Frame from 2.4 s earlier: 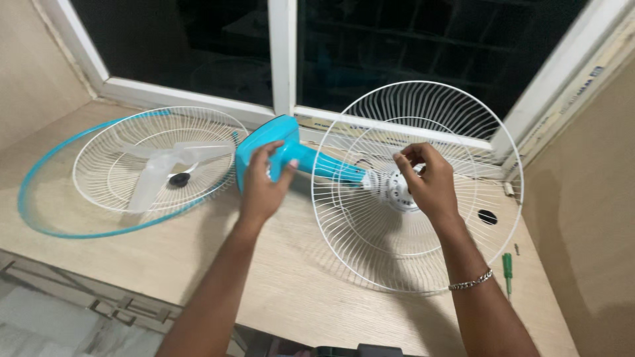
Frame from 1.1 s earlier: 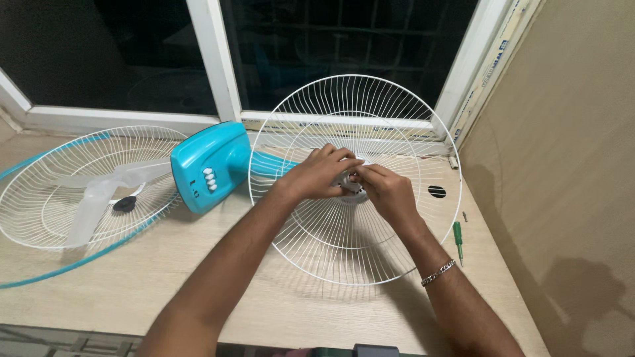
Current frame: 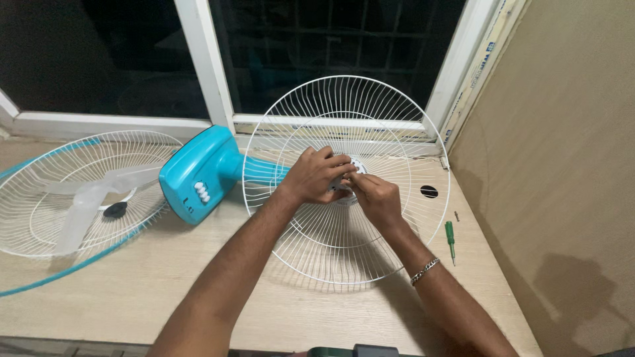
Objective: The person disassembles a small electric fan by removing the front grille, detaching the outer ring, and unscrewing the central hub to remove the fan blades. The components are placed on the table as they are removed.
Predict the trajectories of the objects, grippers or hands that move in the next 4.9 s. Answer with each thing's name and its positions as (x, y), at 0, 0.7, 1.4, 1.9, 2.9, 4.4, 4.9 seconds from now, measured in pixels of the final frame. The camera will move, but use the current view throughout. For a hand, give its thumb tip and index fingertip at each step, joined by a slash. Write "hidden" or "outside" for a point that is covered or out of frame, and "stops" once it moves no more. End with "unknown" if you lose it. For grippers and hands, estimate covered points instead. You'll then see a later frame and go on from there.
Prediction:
white plastic lock nut: (345, 179) (337, 185) (337, 179) (332, 181) (338, 184) stops
left hand: (349, 200)/(352, 169) (344, 205)/(352, 176) (346, 193)/(350, 164) (334, 195)/(346, 171) (342, 203)/(347, 172) (328, 191)/(345, 166) (335, 197)/(340, 176)

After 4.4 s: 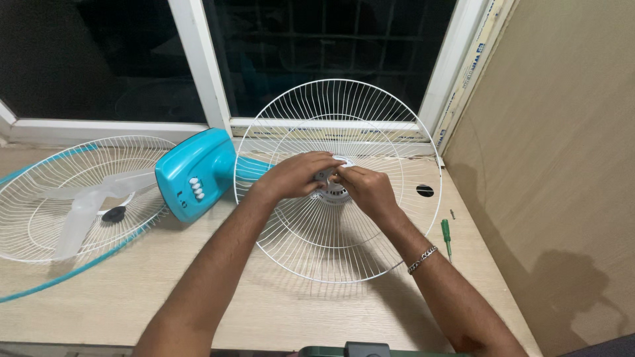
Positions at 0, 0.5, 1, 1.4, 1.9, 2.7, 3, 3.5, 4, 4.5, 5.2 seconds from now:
left hand: (324, 189)/(339, 164) (330, 195)/(335, 174) (349, 192)/(327, 169) (331, 197)/(340, 170) (337, 194)/(333, 169) (337, 198)/(341, 163) (343, 195)/(338, 162) (341, 198)/(346, 162) (344, 203)/(342, 174) (347, 198)/(345, 161) (337, 191)/(345, 159)

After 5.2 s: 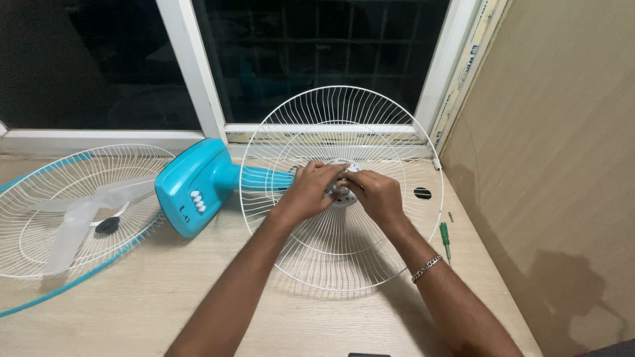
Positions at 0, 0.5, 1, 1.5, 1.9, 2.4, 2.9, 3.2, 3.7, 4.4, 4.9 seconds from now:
left hand: (338, 200)/(346, 167) (351, 205)/(338, 176) (350, 206)/(348, 161) (342, 206)/(342, 161) (341, 204)/(349, 159) (346, 206)/(342, 173) (345, 207)/(334, 167) (348, 205)/(342, 156) (347, 206)/(347, 156) (347, 205)/(343, 157) (345, 203)/(337, 158)

